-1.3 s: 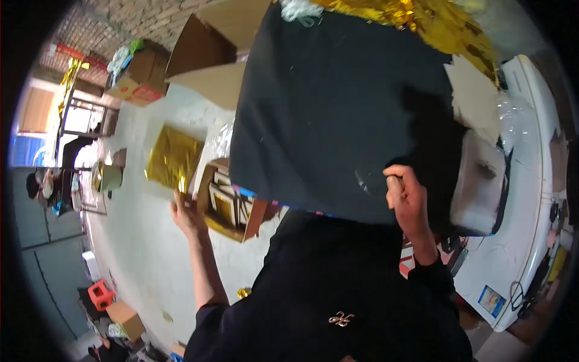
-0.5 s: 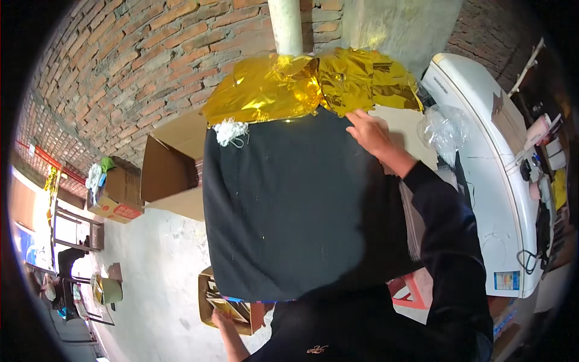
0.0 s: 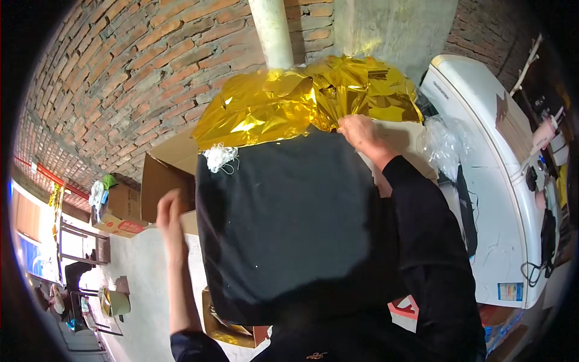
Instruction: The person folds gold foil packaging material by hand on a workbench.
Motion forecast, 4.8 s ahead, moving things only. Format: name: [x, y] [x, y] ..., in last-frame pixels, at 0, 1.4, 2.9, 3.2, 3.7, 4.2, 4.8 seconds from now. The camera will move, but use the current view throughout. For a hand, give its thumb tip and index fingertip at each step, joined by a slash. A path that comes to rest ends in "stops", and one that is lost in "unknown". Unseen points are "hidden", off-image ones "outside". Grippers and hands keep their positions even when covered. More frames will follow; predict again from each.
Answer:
gold foil letter A balloon: [348, 100] [485, 30] [297, 221] stops
left hand: [176, 200]/[177, 193] [325, 94]/[303, 90] [243, 238]/[250, 221] [221, 187]/[220, 159] [187, 153]/[188, 147] [196, 158]/[197, 152] [307, 291]/[304, 268]

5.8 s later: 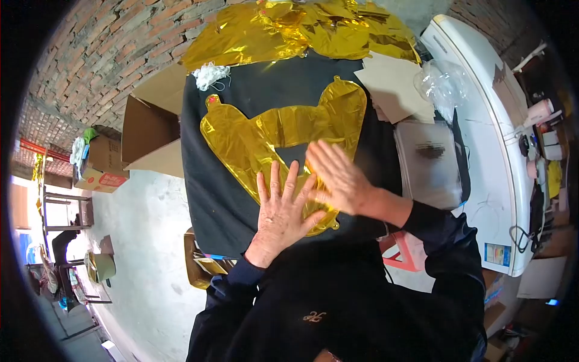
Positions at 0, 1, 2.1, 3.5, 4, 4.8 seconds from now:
left hand: [323, 213]/[313, 177] [323, 213]/[314, 174] [325, 214]/[312, 173] [237, 76]/[230, 57] [255, 51]/[251, 52] [236, 47]/[235, 50]
right hand: [308, 195]/[311, 151] [239, 128]/[229, 103] [327, 91]/[332, 86] [273, 55]/[279, 54] [274, 40]/[277, 39] [276, 56]/[277, 51]

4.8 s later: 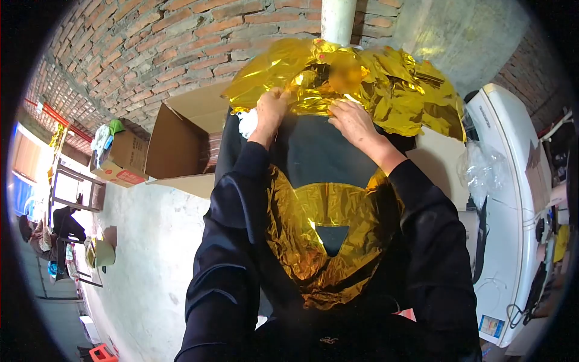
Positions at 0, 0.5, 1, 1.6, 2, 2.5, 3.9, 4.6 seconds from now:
gold foil letter balloon: [282, 74] [283, 75] [283, 73] [284, 73] [285, 71] [289, 49] [195, 102] [342, 254]
left hand: [288, 92]/[285, 94] [295, 93]/[290, 94] [297, 93]/[291, 98] [298, 98]/[292, 92] [310, 97]/[298, 89] [272, 57]/[269, 58] [170, 33]/[190, 47] [310, 298]/[335, 299]
right hand: [329, 117]/[332, 110] [325, 119]/[338, 115] [329, 101]/[327, 92] [326, 94]/[327, 90] [326, 82]/[328, 77] [316, 112]/[311, 93] [321, 150]/[296, 186] [367, 176]/[353, 176]

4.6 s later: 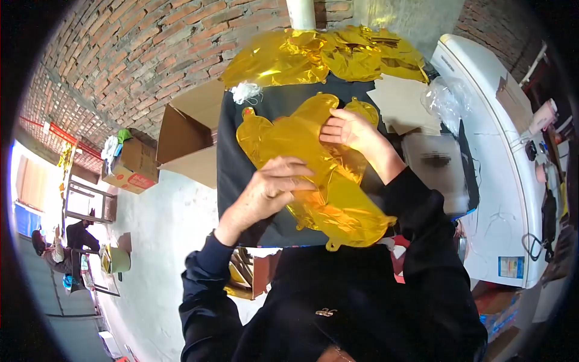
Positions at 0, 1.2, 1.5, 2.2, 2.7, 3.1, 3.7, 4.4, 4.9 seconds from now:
gold foil letter balloon: [321, 167] [320, 155] [323, 155] stops
small gold foil scrap: hidden hidden hidden [351, 90] [373, 136] hidden hidden hidden hidden
left hand: [293, 193]/[313, 187] [292, 184]/[308, 167] [291, 190]/[307, 161] [330, 171]/[323, 145] unknown
right hand: [331, 107]/[324, 114] [348, 91]/[347, 91] [347, 93]/[353, 90] [349, 95]/[352, 94] [363, 148]/[368, 133] [392, 257]/[396, 253] [346, 221]/[341, 199] [322, 107]/[322, 87] [364, 70]/[364, 63]

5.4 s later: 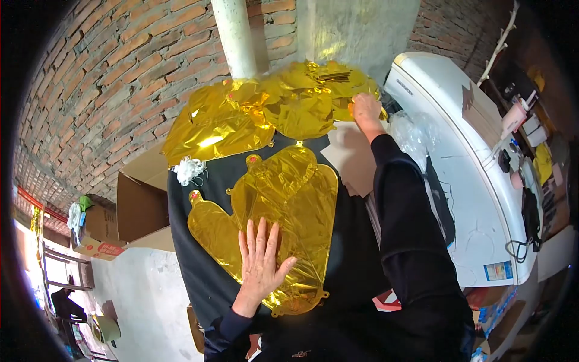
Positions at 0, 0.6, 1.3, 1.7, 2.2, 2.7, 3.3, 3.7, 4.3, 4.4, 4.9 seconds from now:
gold foil letter balloon: [348, 98] [349, 96] [347, 84] [338, 53] [289, 89] [239, 188] [273, 246] [272, 243] [281, 233] [281, 235] [282, 238]
left hand: [295, 258]/[274, 225] [294, 256]/[277, 226] [290, 255]/[274, 225] [286, 258]/[272, 227] [247, 228]/[190, 176] [215, 198]/[227, 203] [255, 264]/[263, 266] [258, 270]/[259, 267] [262, 257]/[239, 232] [262, 260]/[239, 234] [253, 265]/[239, 244]
right hand: [355, 104]/[355, 102] [352, 105]/[352, 106] [353, 66]/[355, 67] [353, 36]/[354, 39] [296, 85]/[289, 62] [319, 99]/[281, 131] [291, 192]/[287, 185] [295, 164]/[291, 159] [291, 153]/[293, 146] [290, 157]/[293, 151] [288, 159]/[292, 154]

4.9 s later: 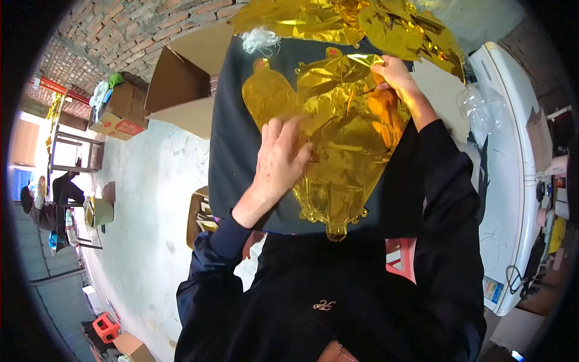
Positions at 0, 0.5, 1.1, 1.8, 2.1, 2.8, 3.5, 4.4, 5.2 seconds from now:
left hand: [304, 149]/[300, 119] [339, 139]/[341, 112] [334, 139]/[340, 114] [331, 123]/[334, 95] [343, 108]/[341, 84] [344, 111]/[343, 88] [346, 112]/[346, 89] [345, 112]/[346, 89] [345, 106]/[338, 78]
right hand: [370, 66]/[372, 65] [372, 66]/[374, 69] [384, 64]/[392, 51] [334, 154]/[345, 118] [334, 154]/[344, 118] [372, 102]/[378, 81] [372, 65]/[380, 54] [364, 80]/[371, 80] [360, 78]/[373, 84]

